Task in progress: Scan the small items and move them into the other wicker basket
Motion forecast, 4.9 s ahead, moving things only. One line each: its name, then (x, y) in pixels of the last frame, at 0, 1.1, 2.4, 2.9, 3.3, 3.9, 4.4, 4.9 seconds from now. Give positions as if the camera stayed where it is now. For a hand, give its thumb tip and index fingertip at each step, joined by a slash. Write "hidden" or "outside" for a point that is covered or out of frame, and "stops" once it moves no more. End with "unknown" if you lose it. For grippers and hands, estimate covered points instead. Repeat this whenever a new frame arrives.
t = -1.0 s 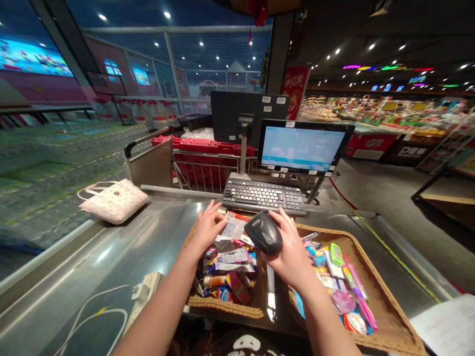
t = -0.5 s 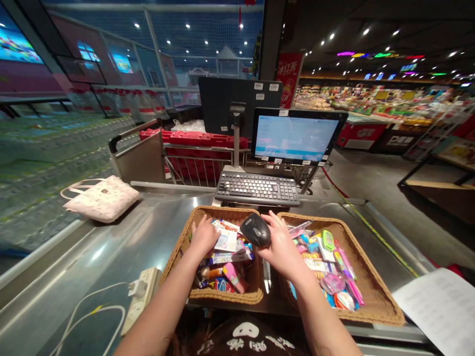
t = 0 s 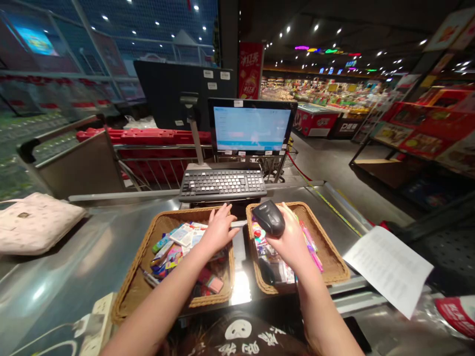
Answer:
black barcode scanner: (269, 218) (323, 211) (325, 212) (322, 211) (329, 209) (286, 202) (248, 211) (234, 213)
long white and blue pen refill packet: hidden (265, 215) (267, 217) (266, 217) (288, 215) (241, 170) (210, 177) (196, 184)
left hand: (237, 228)/(237, 222) (287, 226)/(285, 230) (272, 241)/(277, 239) (276, 242)/(280, 242) (283, 219)/(281, 220) (224, 179)/(223, 188) (188, 186)/(190, 193) (172, 195)/(174, 202)
right hand: (270, 232)/(268, 211) (318, 221)/(323, 204) (321, 222)/(326, 203) (319, 222)/(325, 202) (321, 219)/(331, 199) (282, 214)/(282, 191) (254, 225)/(244, 206) (241, 227)/(231, 209)

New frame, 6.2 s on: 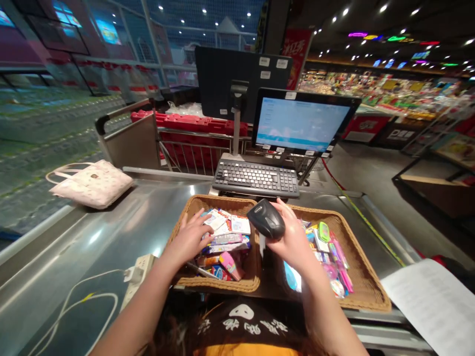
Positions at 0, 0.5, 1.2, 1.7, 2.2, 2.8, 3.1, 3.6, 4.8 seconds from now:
black barcode scanner: (266, 221) (367, 226) (407, 239) (408, 240) (414, 243) (407, 226) (341, 213) (287, 221) (255, 220)
pink correction tape: (338, 272) (338, 272) (338, 272) (334, 259) (337, 261) (337, 202) (297, 179) (247, 171) (205, 233)
left hand: (211, 239)/(212, 240) (301, 255)/(302, 242) (329, 276)/(326, 265) (321, 260)/(321, 258) (325, 269)/(324, 261) (309, 203)/(315, 198) (274, 182)/(280, 176) (233, 175)/(238, 167) (200, 237)/(203, 228)
right hand: (269, 236)/(263, 215) (357, 241)/(370, 218) (394, 249)/(413, 228) (397, 250)/(418, 227) (401, 251)/(423, 231) (386, 236)/(415, 207) (333, 227)/(337, 201) (294, 236)/(282, 211) (260, 237)/(252, 216)

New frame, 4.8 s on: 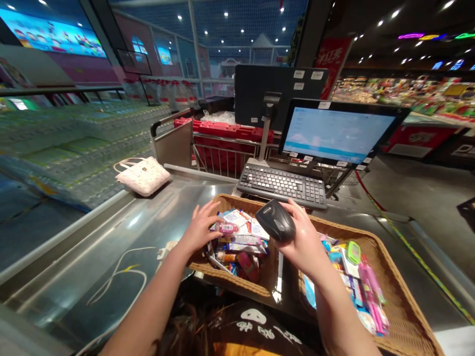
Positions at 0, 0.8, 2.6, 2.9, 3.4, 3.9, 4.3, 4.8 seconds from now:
black barcode scanner: (275, 222) (255, 236) (447, 269) (430, 243) (331, 206) (295, 209) (287, 214) (280, 218)
pink correction tape: (226, 228) (210, 256) stops
long white and blue pen refill packet: (318, 231) (318, 231) (326, 230) (338, 200) (295, 179) (260, 177) (256, 179) (244, 186)
left hand: (221, 232)/(224, 224) (224, 238)/(227, 229) (365, 261)/(370, 267) (332, 204)/(323, 208) (287, 185)/(279, 193) (255, 181)/(250, 189) (250, 183)/(246, 190) (237, 192)/(234, 199)
right hand: (279, 238)/(272, 217) (260, 254)/(252, 231) (422, 275)/(457, 251) (407, 252)/(443, 226) (325, 219)/(331, 194) (300, 221)/(296, 198) (294, 227)/(287, 206) (287, 233)/(280, 210)

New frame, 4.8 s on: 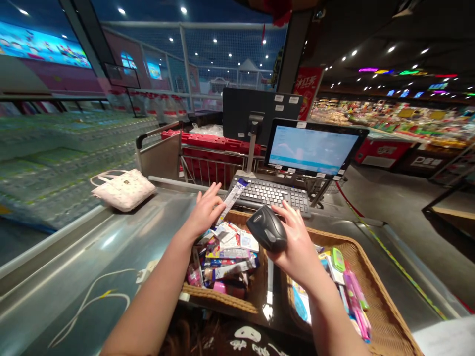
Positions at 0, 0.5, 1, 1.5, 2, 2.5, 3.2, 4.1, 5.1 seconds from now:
black barcode scanner: (266, 228) (249, 239) (245, 244) (260, 248) (360, 237) (375, 239) (385, 244) (323, 232) (287, 233)
long white and blue pen refill packet: (232, 198) (218, 236) (220, 280) (213, 269) (207, 258) stops
slim pink pencil lead packet: hidden hidden hidden hidden (310, 242) (310, 242) (320, 244) (295, 189) (254, 198)
left hand: (225, 204)/(222, 212) (213, 240)/(208, 248) (204, 279)/(205, 282) (236, 259)/(239, 250) (315, 263)/(320, 260) (316, 289)/(326, 284) (316, 258)/(316, 258) (285, 194)/(282, 201) (242, 203)/(242, 210)
right hand: (273, 243)/(265, 220) (256, 255)/(247, 231) (252, 261)/(242, 237) (266, 266)/(256, 241) (357, 254)/(360, 228) (371, 254)/(376, 230) (377, 257)/(386, 236) (323, 245)/(318, 220) (292, 248)/(285, 224)

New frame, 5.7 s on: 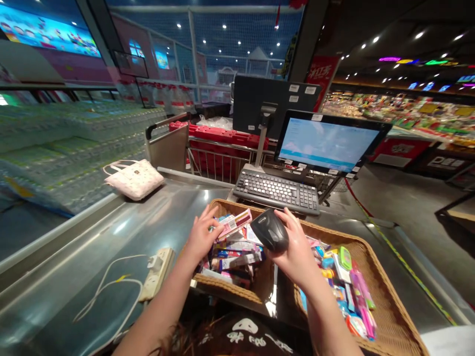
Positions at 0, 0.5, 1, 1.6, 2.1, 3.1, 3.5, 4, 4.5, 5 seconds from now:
black barcode scanner: (269, 231) (254, 247) (257, 253) (344, 250) (379, 262) (388, 244) (354, 219) (313, 224) (305, 223) (290, 228)
slim pink pencil lead packet: (235, 224) (231, 262) (226, 277) stops
blue correction tape: (303, 299) (303, 299) (303, 299) (303, 299) (307, 301) (337, 228) (312, 185) (299, 177) (285, 185) (264, 206)
left hand: (223, 226)/(221, 233) (224, 255)/(219, 262) (225, 268)/(221, 274) (294, 254)/(296, 246) (304, 290)/(319, 288) (315, 226)/(316, 225) (291, 185)/(293, 184) (279, 180)/(281, 178) (268, 186)/(270, 184) (251, 208)/(252, 205)
right hand: (273, 247)/(267, 226) (262, 263)/(251, 242) (265, 271)/(255, 249) (342, 268)/(342, 238) (376, 278)/(382, 247) (375, 254)/(389, 228) (341, 232)/(351, 201) (315, 236)/(308, 211) (307, 237)/(301, 214) (294, 246)/(286, 220)

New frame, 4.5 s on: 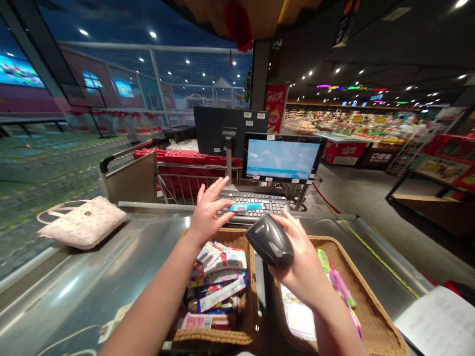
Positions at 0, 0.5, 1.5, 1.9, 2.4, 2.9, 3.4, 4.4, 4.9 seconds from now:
black barcode scanner: (269, 241) (258, 249) (250, 281) (309, 259) (361, 268) (357, 262) (338, 238) (269, 245) (257, 243)
blue correction tape: (246, 207) (231, 230) (233, 297) hidden hidden hidden (236, 301) stops
flat purple-edged card packet: (300, 318) (300, 318) (300, 318) (300, 318) (300, 318) (310, 301) (269, 215) (236, 205) (227, 227)
left hand: (233, 209)/(235, 207) (221, 234)/(222, 231) (229, 303)/(236, 291) (275, 281)/(277, 268) (290, 311)/(307, 310) (308, 303)/(308, 297) (263, 212)/(259, 218) (228, 203)/(226, 212) (218, 225)/(215, 234)
right hand: (273, 256)/(264, 233) (265, 268)/(253, 241) (260, 297)/(247, 278) (310, 276)/(308, 246) (357, 284)/(361, 254) (352, 276)/(357, 248) (328, 249)/(343, 218) (274, 260)/(264, 237) (265, 259)/(254, 236)

